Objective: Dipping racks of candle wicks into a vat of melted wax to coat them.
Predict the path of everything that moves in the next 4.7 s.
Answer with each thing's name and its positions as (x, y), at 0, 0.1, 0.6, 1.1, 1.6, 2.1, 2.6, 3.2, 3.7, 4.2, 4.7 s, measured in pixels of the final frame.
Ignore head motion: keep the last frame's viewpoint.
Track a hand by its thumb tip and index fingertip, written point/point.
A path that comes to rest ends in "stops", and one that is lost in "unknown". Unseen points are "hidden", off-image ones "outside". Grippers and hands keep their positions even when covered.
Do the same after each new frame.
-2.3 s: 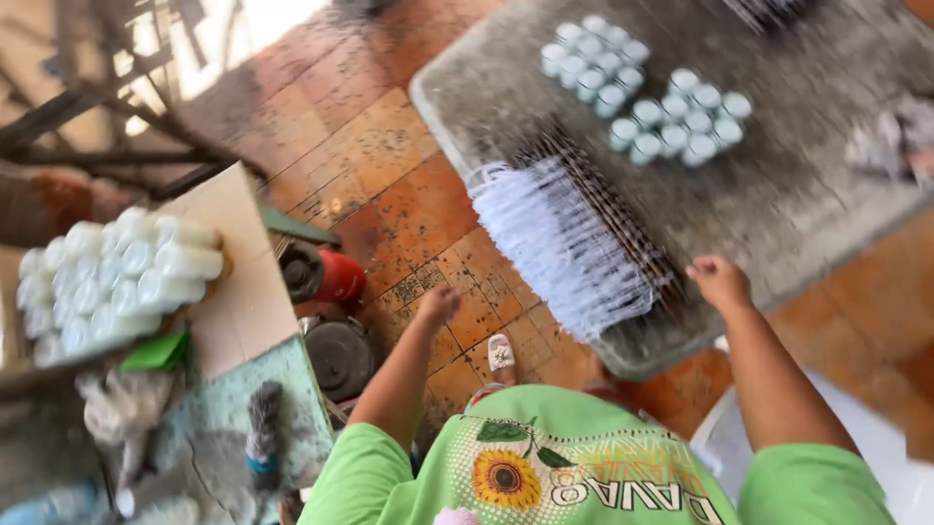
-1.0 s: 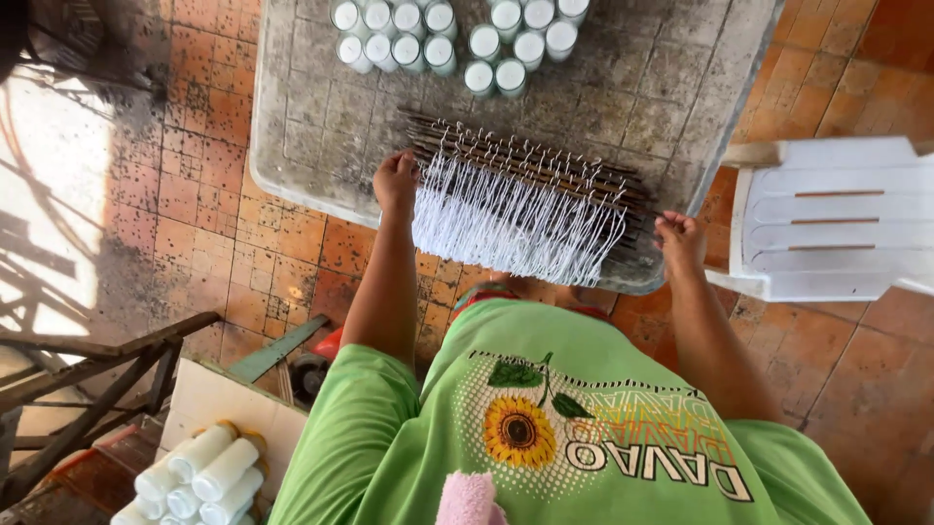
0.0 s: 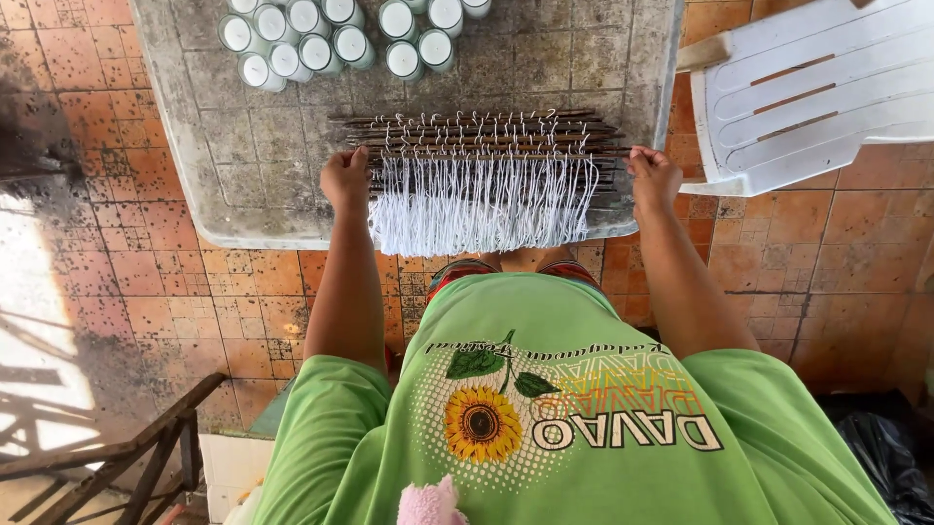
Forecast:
left hand: (361, 154)/(361, 160) (359, 155)/(361, 161) (358, 160)/(349, 160) (360, 157)/(352, 154) (358, 151)/(354, 157) (353, 152)/(341, 150) (353, 149)/(347, 145) (356, 148)/(354, 149) (356, 153)/(353, 154) (352, 151)/(350, 156) (353, 145)/(337, 139)
right hand: (633, 152)/(633, 148) (631, 153)/(633, 148) (624, 152)/(632, 143) (624, 149)/(631, 142) (633, 141)/(635, 144) (630, 144)/(635, 140) (628, 142)/(630, 137) (632, 132)/(634, 135) (629, 134)/(634, 140) stops

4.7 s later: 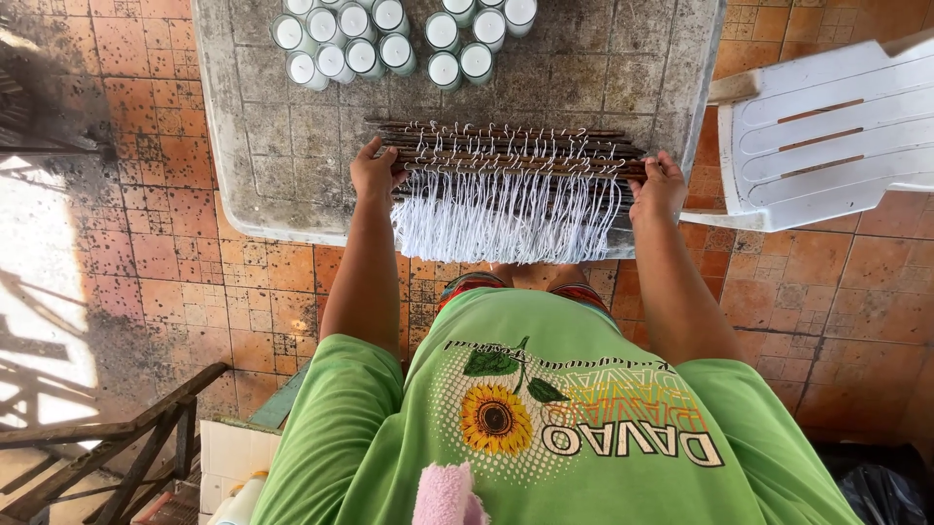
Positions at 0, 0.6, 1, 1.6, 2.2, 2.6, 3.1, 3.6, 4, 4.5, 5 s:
bundle of rods with white candle wicks: (514, 181) (512, 178) (515, 177) (514, 184) (511, 187) (507, 216) (534, 331) (479, 430) (449, 477) (470, 457) (495, 451)
left hand: (389, 148)/(374, 142) (391, 145)/(374, 139) (392, 144)/(380, 139) (393, 151)/(384, 150) (385, 165)/(377, 161) (375, 215)/(367, 211) (414, 390)/(405, 387) (410, 519)/(403, 515) outside outside outside
right hand: (657, 162)/(665, 159) (654, 159)/(655, 152) (654, 156)/(658, 152) (661, 158)/(667, 161) (665, 157)/(663, 152) (671, 170)/(673, 161) (670, 237)/(665, 228) (543, 302)/(536, 300) (472, 343)/(466, 342) (482, 320)/(474, 319) (510, 320)/(505, 321)

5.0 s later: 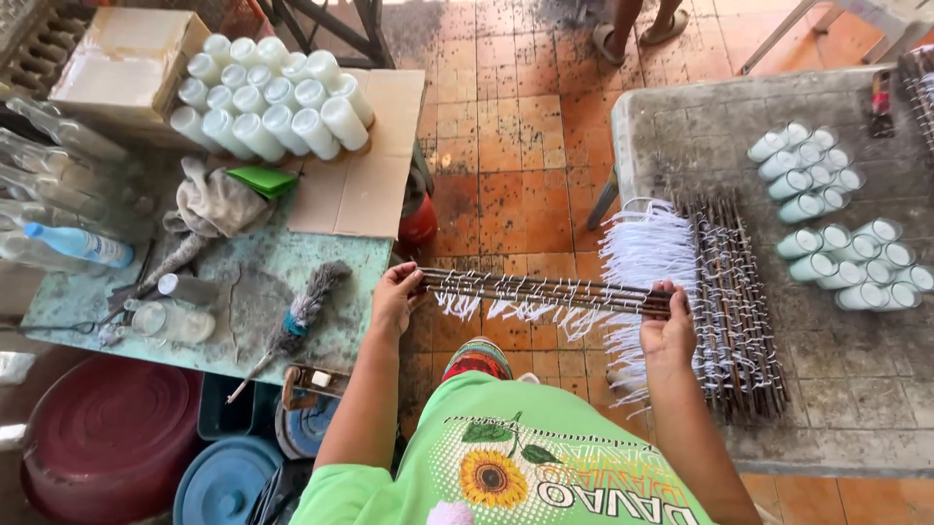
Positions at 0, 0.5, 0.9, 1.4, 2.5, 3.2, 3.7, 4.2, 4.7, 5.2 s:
bundle of rods with white candle wicks: (537, 296) (532, 294) (503, 258) (457, 187) (381, 93) (403, 105) (414, 107) (444, 75) (511, 21) outside
left hand: (420, 271)/(413, 266) (416, 265)/(409, 260) (389, 239)/(384, 235) (336, 173)/(332, 171) (255, 99)/(251, 97) (274, 102)/(271, 100) (289, 98)/(286, 96) (326, 62)/(322, 62) (398, 4)/(393, 5) outside
right hand: (682, 292)/(679, 288) (677, 294)/(674, 288) (645, 249)/(641, 245) (583, 169)/(580, 164) (516, 49)/(511, 46) (539, 68)/(537, 64) (553, 78)/(552, 73) (574, 45)/(569, 42) (641, 5)/(638, 2) outside

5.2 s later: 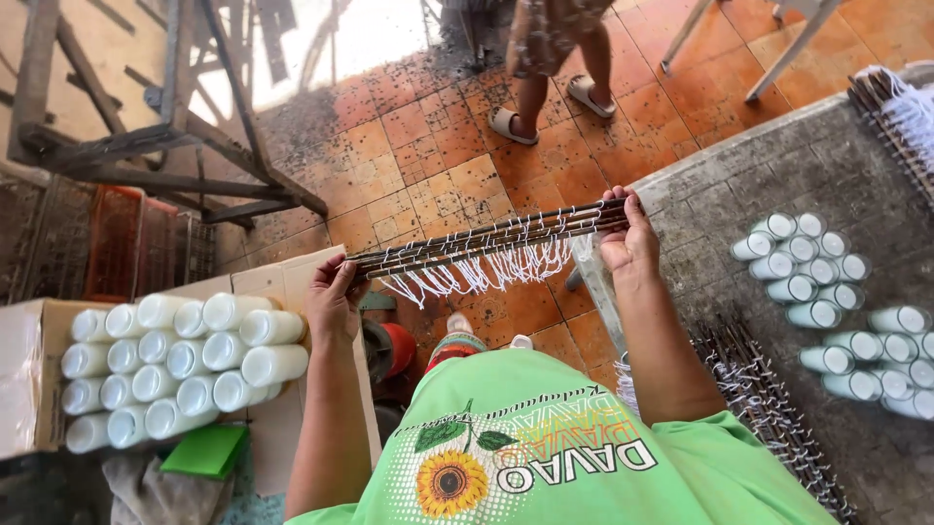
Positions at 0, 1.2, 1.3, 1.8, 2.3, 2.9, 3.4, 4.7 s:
bundle of rods with white candle wicks: (485, 248) (567, 31) (582, 7) outside outside outside outside outside
left hand: (350, 261)/(343, 257) outside outside outside outside outside outside outside
right hand: (632, 195)/(627, 189) (704, 41)/(704, 36) (719, 14)/(718, 10) outside outside outside outside outside

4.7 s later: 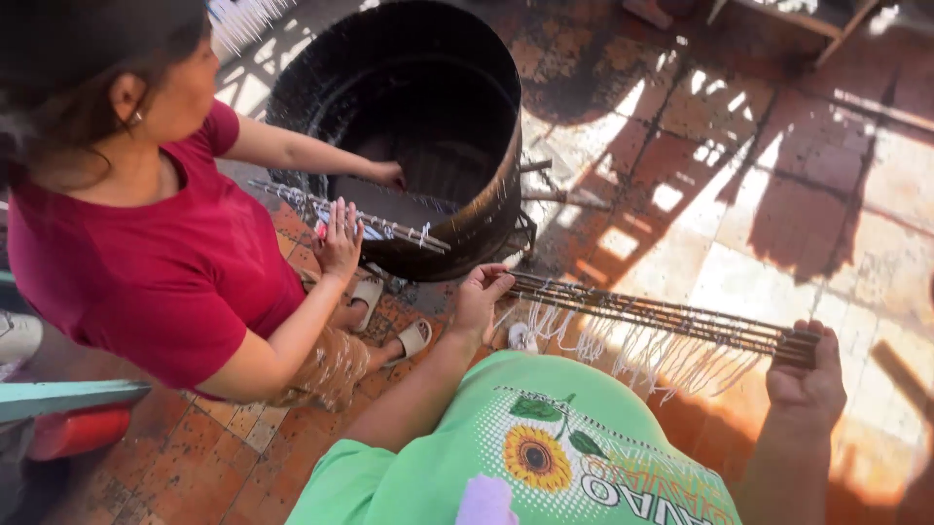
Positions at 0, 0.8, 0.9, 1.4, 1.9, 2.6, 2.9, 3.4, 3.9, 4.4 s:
bundle of rods with white candle wicks: (645, 325) (698, 118) (705, 92) (678, 46) outside outside outside outside outside outside
left hand: (510, 278)/(503, 271) (563, 153)/(552, 152) (574, 145)/(563, 145) (573, 131)/(563, 135) (556, 57)/(545, 58) (661, 20)/(651, 27) (624, 31)/(614, 35) (571, 24)/(559, 33) (567, 35)/(558, 41) (562, 22)/(561, 27)
right hand: (829, 336)/(830, 332) (837, 60)/(829, 54) (833, 20)/(823, 16) outside outside outside outside outside outside outside

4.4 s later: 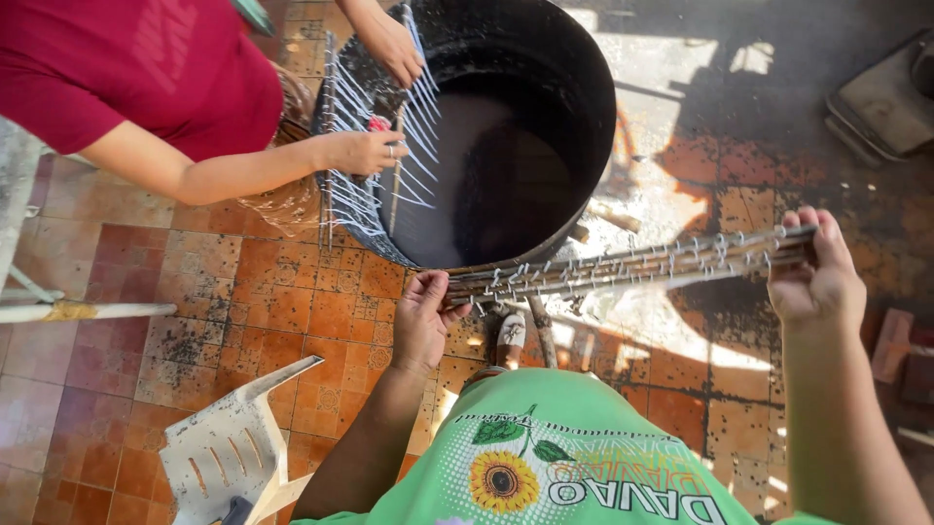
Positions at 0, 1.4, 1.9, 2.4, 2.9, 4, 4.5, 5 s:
bundle of rods with white candle wicks: (620, 270) outside (848, 391) (610, 131) (488, 115) (480, 156) (471, 156) (467, 154)
left hand: (442, 279)/(444, 279) (704, 438)/(703, 431) (644, 404)/(637, 385) (429, 259)/(408, 242) (405, 215)/(394, 202) (410, 223)/(416, 232) (406, 223)/(408, 226) (407, 224)/(407, 219)
right hand: (827, 223)/(820, 215) outside outside outside outside (523, 68)/(520, 66) (508, 76)/(504, 74) (500, 75)/(500, 76)

